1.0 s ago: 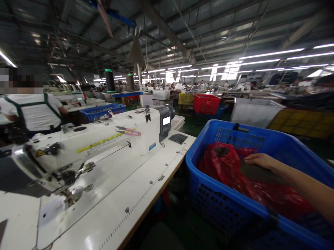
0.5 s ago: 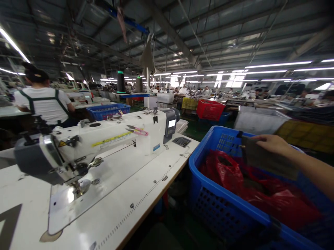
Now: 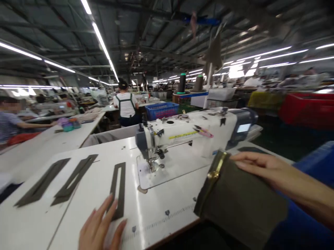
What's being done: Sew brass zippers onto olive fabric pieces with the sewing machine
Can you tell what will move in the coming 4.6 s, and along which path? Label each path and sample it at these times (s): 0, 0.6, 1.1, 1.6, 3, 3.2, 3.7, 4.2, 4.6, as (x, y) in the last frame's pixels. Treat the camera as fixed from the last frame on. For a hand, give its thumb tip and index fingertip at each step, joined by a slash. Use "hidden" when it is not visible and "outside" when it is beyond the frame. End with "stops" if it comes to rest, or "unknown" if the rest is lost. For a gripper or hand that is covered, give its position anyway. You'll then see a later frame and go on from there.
olive fabric piece with brass zipper: (240, 200) (198, 220) (195, 223) (178, 194) (185, 185) (183, 188) (189, 194) (188, 192) (187, 191)
left hand: (118, 220)/(118, 202) (173, 216)/(170, 210) (182, 194)/(177, 192) (159, 206)/(161, 209) (179, 231)/(159, 178) (171, 222)/(160, 180) (164, 178)/(160, 177) (158, 177)/(155, 174) (164, 185)/(162, 178)
right hand: (232, 161)/(226, 164) (179, 190)/(184, 193) (192, 192)/(196, 195) (188, 223)/(181, 224) (169, 193)/(164, 178) (173, 229)/(166, 212) (186, 245)/(170, 235) (183, 243)/(168, 233) (172, 233)/(165, 218)

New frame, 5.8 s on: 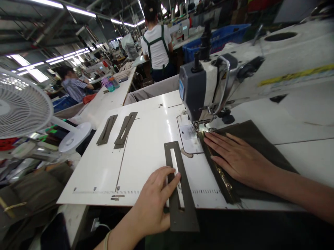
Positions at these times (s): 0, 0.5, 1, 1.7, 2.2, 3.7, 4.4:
olive fabric piece with brass zipper: (248, 160) (246, 161) (252, 169) (249, 161) (243, 163) (250, 168) (246, 161)
olive slotted zipper frame: (179, 183) (180, 176) (214, 171) (204, 171) (193, 163) (210, 172) (212, 169)
left hand: (179, 206)/(183, 175) (167, 165)/(180, 155) (200, 148)/(204, 145) (199, 153)/(208, 140) unknown
right hand: (213, 157)/(203, 141) (214, 158)/(204, 143) (221, 168)/(206, 151) (210, 157)/(201, 140) (208, 163)/(202, 139) (217, 162)/(206, 147) (221, 164)/(207, 147)

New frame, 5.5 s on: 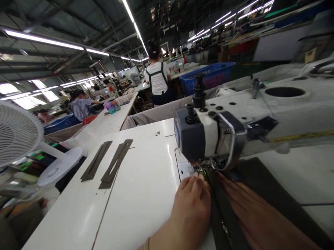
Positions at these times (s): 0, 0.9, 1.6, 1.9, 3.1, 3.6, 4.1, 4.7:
olive fabric piece with brass zipper: (261, 205) (257, 207) (271, 216) (270, 213) (253, 183) (250, 178) (243, 179) (249, 179)
olive slotted zipper frame: (222, 215) (220, 212) (222, 209) (224, 210) (214, 184) (209, 180) (210, 182) (214, 178)
left hand: (207, 190)/(209, 183) (201, 181)/(201, 181) (208, 208)/(213, 200) (213, 211)/(213, 204) (206, 186)/(208, 181) (202, 196)/(208, 180) (206, 202)/(209, 187) (209, 199)/(212, 186)
right hand: (233, 211)/(212, 188) (245, 237)/(220, 217) outside outside (232, 215)/(213, 206) (220, 191)/(214, 189) (217, 174)/(213, 178) (209, 163)/(216, 164)

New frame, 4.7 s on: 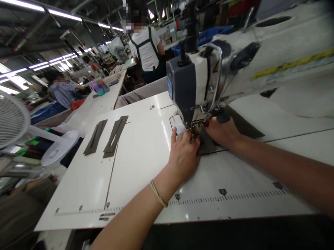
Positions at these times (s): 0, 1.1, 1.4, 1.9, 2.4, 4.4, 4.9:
olive fabric piece with brass zipper: (230, 130) (232, 125) (226, 121) (224, 123) (220, 119) (251, 135) (239, 155)
olive slotted zipper frame: (202, 135) (201, 133) (199, 127) (197, 130) (195, 129) (201, 136) (231, 132)
left hand: (197, 149)/(200, 141) (199, 144)/(203, 143) (196, 136)/(199, 137) (190, 144)/(195, 143) (190, 136)/(192, 137) (190, 133)/(187, 150) (253, 189)/(264, 171)
right hand: (198, 125)/(204, 125) (210, 148)/(202, 151) (205, 139)/(197, 144) (214, 143)/(203, 143) (210, 136)/(201, 139) unknown

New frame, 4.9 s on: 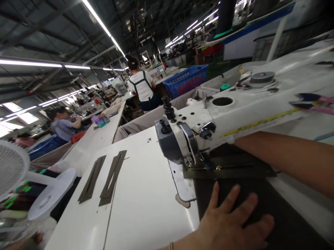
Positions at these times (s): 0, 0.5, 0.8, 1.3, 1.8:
olive slotted zipper frame: (229, 169) (221, 168) (227, 161) stops
left hand: (269, 246)/(273, 220) (193, 183)/(194, 178) (185, 170)/(189, 171) (190, 177)/(193, 177) (192, 175)/(195, 176)

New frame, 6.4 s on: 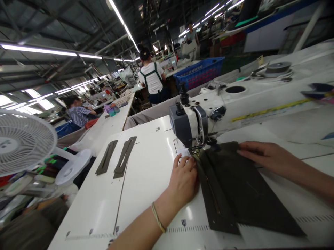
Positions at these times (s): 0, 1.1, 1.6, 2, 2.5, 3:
olive fabric piece with brass zipper: (243, 187) (245, 183) (245, 182) (243, 182) (233, 178) (238, 181)
olive slotted zipper frame: (214, 191) (215, 188) (216, 190) (215, 187) (210, 185) (216, 193)
left hand: (196, 175)/(198, 172) (191, 166)/(195, 160) (199, 167)/(203, 164) (195, 169)/(203, 162) (196, 170)/(199, 157) (202, 180)/(204, 175)
right hand: (236, 149)/(236, 151) (208, 168)/(200, 158) (209, 167)/(201, 158) (210, 170)/(201, 160) (203, 163)/(199, 163) (213, 186)/(202, 172)

